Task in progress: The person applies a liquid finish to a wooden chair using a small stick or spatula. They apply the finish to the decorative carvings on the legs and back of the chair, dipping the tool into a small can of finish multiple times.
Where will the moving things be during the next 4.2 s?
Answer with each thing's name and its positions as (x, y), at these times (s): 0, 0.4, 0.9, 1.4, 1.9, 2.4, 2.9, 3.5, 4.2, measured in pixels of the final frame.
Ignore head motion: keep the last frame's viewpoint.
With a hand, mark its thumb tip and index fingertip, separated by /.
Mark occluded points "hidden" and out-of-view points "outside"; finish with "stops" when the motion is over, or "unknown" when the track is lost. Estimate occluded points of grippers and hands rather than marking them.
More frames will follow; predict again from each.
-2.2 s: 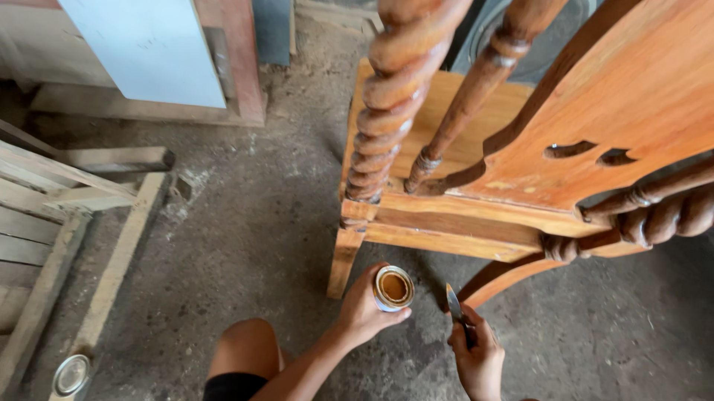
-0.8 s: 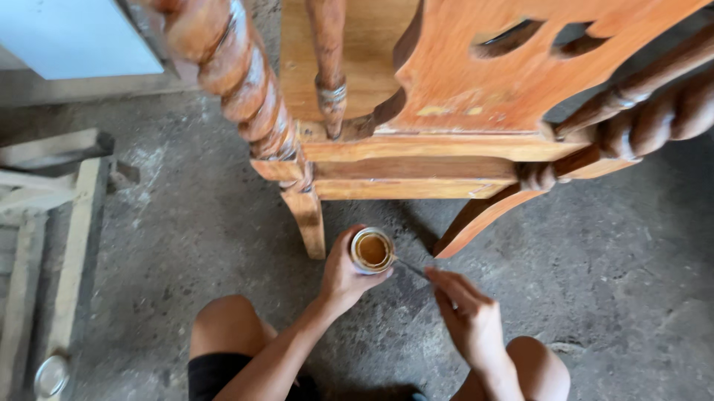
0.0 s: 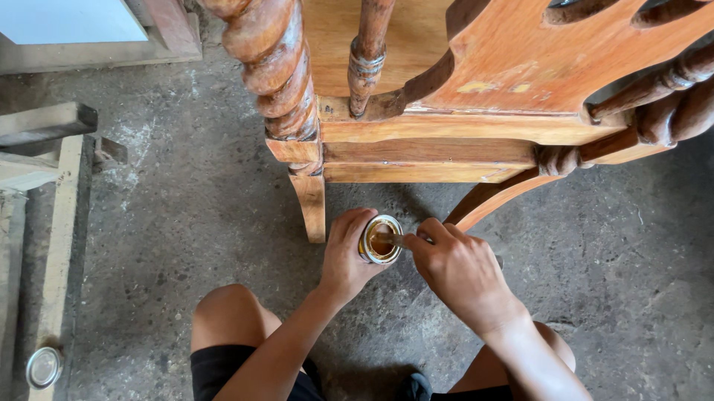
small open can of brown finish: (380, 239) (344, 230) (278, 252) (272, 238) (269, 236) (267, 239) (271, 238) (273, 237) (274, 232)
small metal spatula knife: (417, 243) (408, 235) (357, 201) (353, 205) (344, 202) (340, 200) (333, 199) (333, 194) (334, 192)
left hand: (393, 257)/(373, 211) (377, 246)/(339, 207) (312, 253)/(273, 236) (301, 235)/(257, 217) (302, 238)/(261, 220) (299, 240)/(258, 220) (306, 241)/(264, 220) stops
right hand: (424, 251)/(415, 242) (412, 245)/(410, 228) (365, 212)/(361, 197) (351, 214)/(349, 199) (343, 207)/(340, 192) (335, 211)/(334, 194) (334, 215)/(334, 195) (338, 213)/(336, 191) (338, 211)/(336, 190)

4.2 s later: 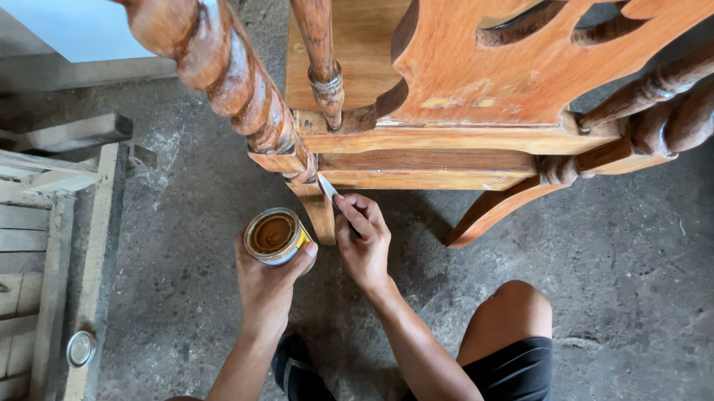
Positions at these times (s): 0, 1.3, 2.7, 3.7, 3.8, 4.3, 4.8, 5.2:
small open can of brown finish: (278, 237) (274, 236) (276, 240) (280, 237) (278, 236) (278, 241) (318, 250) (294, 241)
small metal spatula knife: (336, 200) (335, 207) (337, 211) (340, 206) (347, 209) (341, 209) (370, 250) (368, 227)
left hand: (310, 246)/(272, 224) (308, 243)/(271, 224) (310, 247)/(273, 227) (312, 245)/(275, 225) (311, 244)/(274, 223) (314, 249)/(277, 227) (336, 259)/(293, 222) (330, 257)/(283, 222)
right hand: (341, 218)/(337, 198) (339, 223)/(337, 204) (340, 226)/(337, 209) (348, 222)/(343, 204) (354, 226)/(348, 206) (357, 226)/(347, 203) (366, 257)/(346, 246) (369, 237)/(363, 221)

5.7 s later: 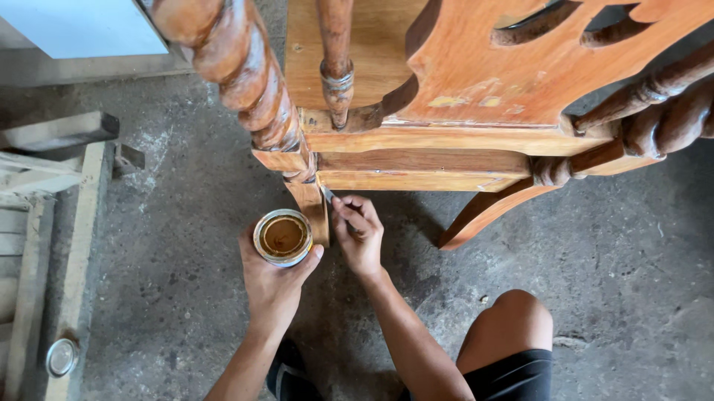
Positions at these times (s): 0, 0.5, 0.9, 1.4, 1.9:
small metal spatula knife: (334, 203) (350, 205) (339, 210) (336, 211) (332, 204)

